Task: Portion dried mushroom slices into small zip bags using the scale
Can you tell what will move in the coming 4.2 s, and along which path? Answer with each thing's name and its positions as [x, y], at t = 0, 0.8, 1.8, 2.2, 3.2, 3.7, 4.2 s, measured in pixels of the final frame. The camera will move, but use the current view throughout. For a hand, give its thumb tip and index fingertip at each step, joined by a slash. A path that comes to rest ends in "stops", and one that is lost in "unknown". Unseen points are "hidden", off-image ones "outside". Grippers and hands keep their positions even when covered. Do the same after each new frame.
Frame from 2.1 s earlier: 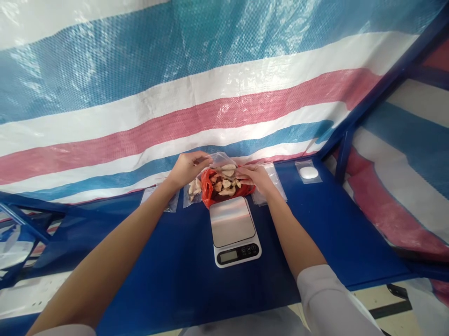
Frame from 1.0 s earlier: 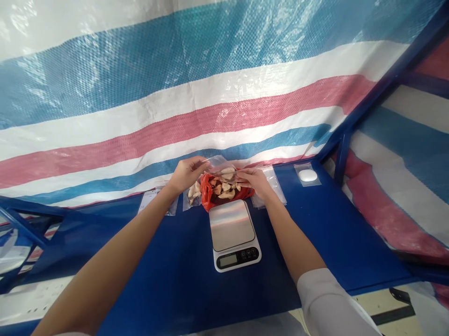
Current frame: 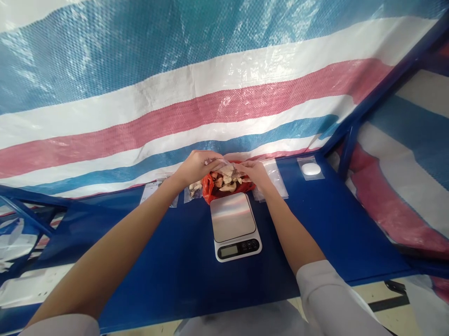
left hand: [223, 161]/[225, 164] [219, 158]/[219, 162] [212, 161]/[209, 165] [213, 158]/[212, 161] [214, 152]/[214, 160] [216, 152]/[215, 160] [219, 152]/[219, 158]

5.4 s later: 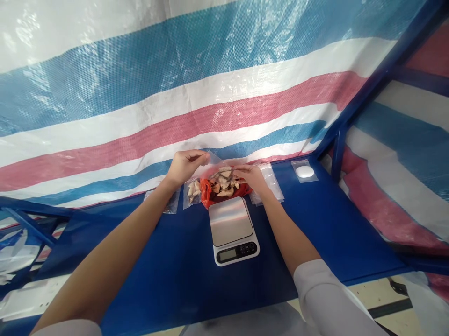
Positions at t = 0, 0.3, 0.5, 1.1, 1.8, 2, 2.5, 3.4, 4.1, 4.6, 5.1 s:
left hand: [211, 155]/[210, 161] [211, 161]/[210, 164] [210, 163]/[209, 169] [212, 159]/[212, 164] [209, 156]/[211, 161] [209, 155]/[211, 162] [209, 156]/[212, 165] [201, 157]/[207, 163] [205, 163]/[209, 170] [202, 160]/[204, 168] [197, 159]/[200, 166]
right hand: [232, 171]/[232, 169] [233, 171]/[233, 169] [233, 170]/[233, 168] [234, 167]/[233, 168] [231, 171]/[233, 169] [229, 176]/[230, 178] [224, 175]/[226, 177] [223, 176]/[223, 172] [219, 174]/[218, 173] [226, 173]/[225, 171] [226, 175]/[225, 171]

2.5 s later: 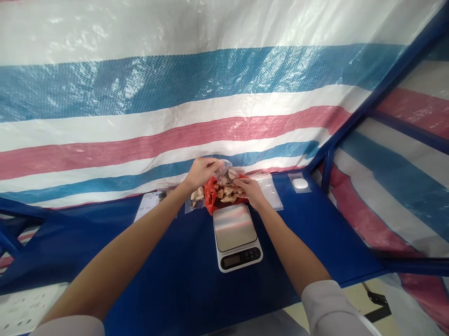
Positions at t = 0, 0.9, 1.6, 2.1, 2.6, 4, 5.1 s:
left hand: [224, 161]/[224, 170] [218, 161]/[219, 168] [219, 167]/[219, 174] [216, 165]/[215, 172] [210, 163]/[210, 170] [217, 164]/[215, 174] [217, 168]/[218, 176]
right hand: [232, 180]/[232, 183] [231, 181]/[230, 178] [229, 179]/[226, 178] [233, 179]/[231, 177] [234, 181]/[231, 177] [230, 190]/[227, 179] [229, 180]/[226, 180]

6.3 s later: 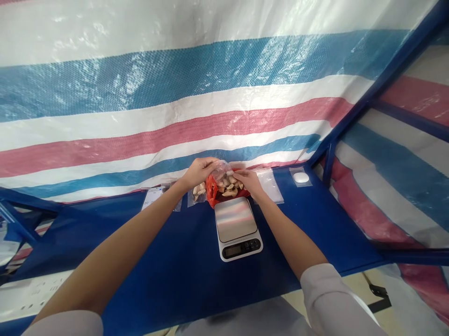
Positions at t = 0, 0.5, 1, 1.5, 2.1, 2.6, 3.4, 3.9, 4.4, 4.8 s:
clear zip bag: [222, 171] [226, 171] [225, 169] [225, 168] [226, 169] [223, 170] [213, 175] [211, 175] [215, 192] [224, 205]
left hand: [222, 162]/[222, 167] [219, 160]/[218, 168] [220, 159]/[220, 167] [220, 159]/[219, 165] [218, 164]/[221, 170] [217, 163]/[214, 167] [207, 165]/[206, 171] [202, 168]/[201, 172] [203, 190]/[205, 190] [209, 208]/[209, 200]

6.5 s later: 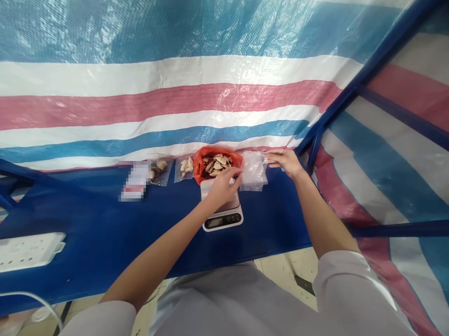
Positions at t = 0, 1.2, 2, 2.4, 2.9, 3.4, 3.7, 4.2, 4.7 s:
left hand: [241, 178]/[243, 174] [256, 189]/[256, 186] [256, 189]/[254, 183] [255, 187]/[252, 186] [230, 187]/[230, 183] [187, 199]/[185, 186] [190, 200]/[187, 186] [188, 199]/[187, 187] [185, 181]/[187, 169]
right hand: [263, 156]/[265, 154] [253, 161]/[251, 157] [248, 167]/[245, 162] [256, 166]/[251, 159] [252, 186]/[246, 181] [244, 193]/[239, 185] [242, 194]/[239, 185] [243, 193]/[238, 184] [245, 186]/[242, 179]

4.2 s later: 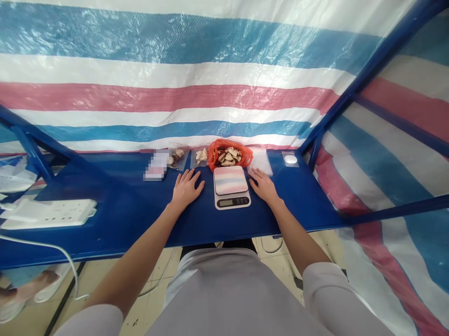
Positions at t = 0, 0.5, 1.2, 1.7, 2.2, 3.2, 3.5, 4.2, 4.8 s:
zip bag of pale mushroom slices: [200, 157] [200, 157] [202, 155] [200, 154] [191, 153] [216, 172] [216, 173] [219, 174] [213, 178]
left hand: [202, 181]/[201, 171] [201, 165]/[202, 156] [205, 163]/[206, 154] [200, 161]/[203, 159] [192, 154]/[191, 155] [206, 169]/[208, 169] [206, 170]/[206, 171] [220, 172]/[220, 170] [221, 160]/[219, 168]
right hand: [251, 179]/[246, 173] [252, 175]/[249, 169] [252, 175]/[249, 170] [252, 175]/[249, 169] [253, 172]/[247, 167] [228, 162]/[228, 159] [226, 164]/[226, 162] [223, 163]/[224, 162] [219, 167]/[217, 167]

